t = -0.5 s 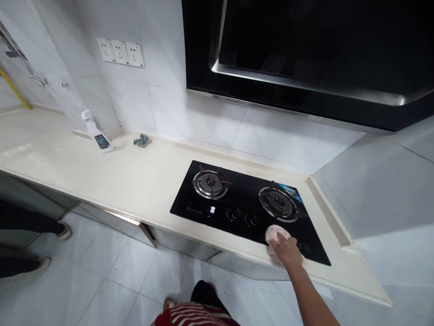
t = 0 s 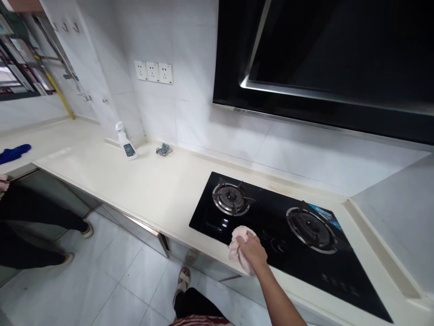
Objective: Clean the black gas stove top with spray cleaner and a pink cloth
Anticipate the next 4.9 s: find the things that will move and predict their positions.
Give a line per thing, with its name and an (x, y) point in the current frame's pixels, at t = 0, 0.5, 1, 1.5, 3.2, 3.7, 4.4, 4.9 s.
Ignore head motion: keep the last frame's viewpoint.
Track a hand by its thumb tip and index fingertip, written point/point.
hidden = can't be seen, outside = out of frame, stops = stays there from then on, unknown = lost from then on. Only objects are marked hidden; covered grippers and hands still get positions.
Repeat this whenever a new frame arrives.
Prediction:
pink cloth: (242, 247) (214, 228) (196, 202) (199, 177) (166, 200) (195, 187) (152, 206) (167, 221)
right hand: (240, 236)/(245, 233) (207, 224)/(211, 218) (192, 194)/(194, 190) (198, 178)/(202, 175) (157, 212)/(158, 205) (193, 180)/(194, 178) (145, 218)/(142, 214) (166, 233)/(163, 230)

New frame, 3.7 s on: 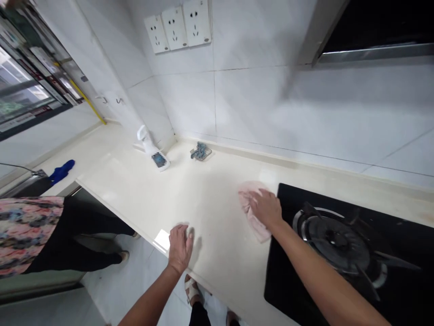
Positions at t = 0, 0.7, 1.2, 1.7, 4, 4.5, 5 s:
pink cloth: (256, 210) (198, 249) (226, 278) (190, 248) (333, 197) (300, 191) (280, 226)
left hand: (190, 235)/(188, 227) (181, 238)/(183, 229) (210, 273)/(212, 260) (210, 273)/(198, 241) (344, 199)/(346, 190) (311, 189)/(308, 183) (278, 236)/(279, 214)
right hand: (252, 200)/(251, 194) (192, 273)/(188, 263) (229, 307)/(223, 299) (204, 267)/(198, 251) unknown

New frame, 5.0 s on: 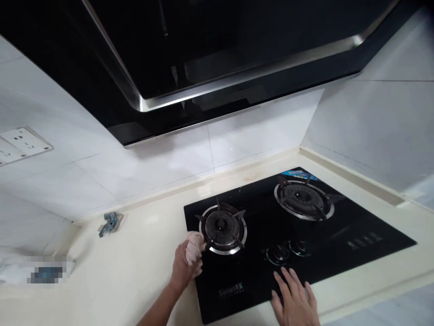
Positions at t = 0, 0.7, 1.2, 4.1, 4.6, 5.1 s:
pink cloth: (195, 251) (262, 263) (264, 272) (275, 222) (304, 232) (365, 215)
left hand: (196, 261)/(191, 242) (273, 282)/(265, 255) (209, 302)/(201, 284) unknown
right hand: (275, 292)/(274, 274) (267, 291)/(263, 268) (256, 266)/(247, 254) (279, 221)/(274, 213) (318, 233)/(303, 225) (372, 211)/(356, 202)

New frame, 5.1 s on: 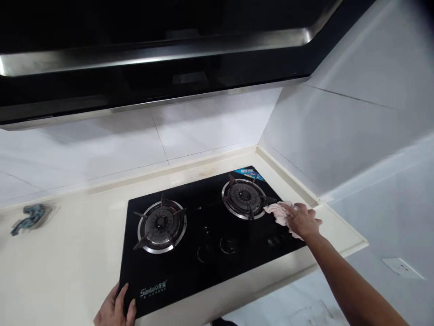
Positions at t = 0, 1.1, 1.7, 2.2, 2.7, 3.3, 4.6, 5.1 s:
pink cloth: (286, 216) outside (229, 281) outside outside (133, 305) hidden hidden
left hand: (129, 299)/(127, 285) (110, 316)/(115, 296) outside/(80, 320) outside/(72, 322) outside/(72, 325) outside/(76, 323) outside outside
right hand: (291, 214)/(283, 204) outside/(111, 321) (228, 282)/(232, 268) outside (160, 316)/(162, 288) (147, 308)/(143, 301) unknown

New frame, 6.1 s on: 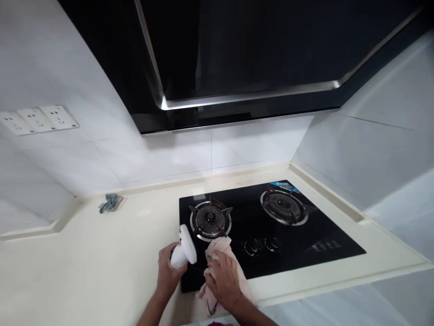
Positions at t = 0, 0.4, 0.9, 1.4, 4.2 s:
pink cloth: (222, 272) (239, 286) (316, 266) stops
white spray cleaner bottle: (180, 253) (171, 246) (198, 267) (201, 270) (215, 295)
left hand: (184, 260)/(176, 246) (192, 262)/(188, 244) (236, 283)/(235, 268) (251, 285)/(234, 259) (256, 288)/(259, 299)
right hand: (210, 275)/(208, 266) (222, 268)/(216, 250) (245, 260)/(236, 235) (245, 248)/(249, 238) (266, 256)/(273, 250)

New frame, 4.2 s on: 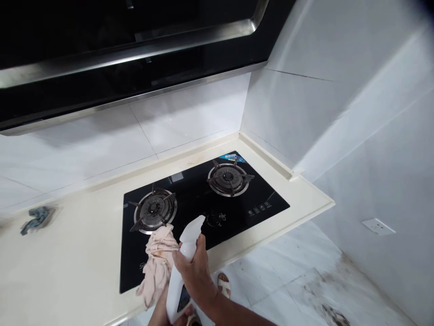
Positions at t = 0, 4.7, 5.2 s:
white spray cleaner bottle: (182, 272) outside hidden
left hand: (181, 278)/(189, 284) outside unknown
right hand: (178, 252)/(188, 243) (164, 275)/(166, 257) (167, 271)/(166, 253)

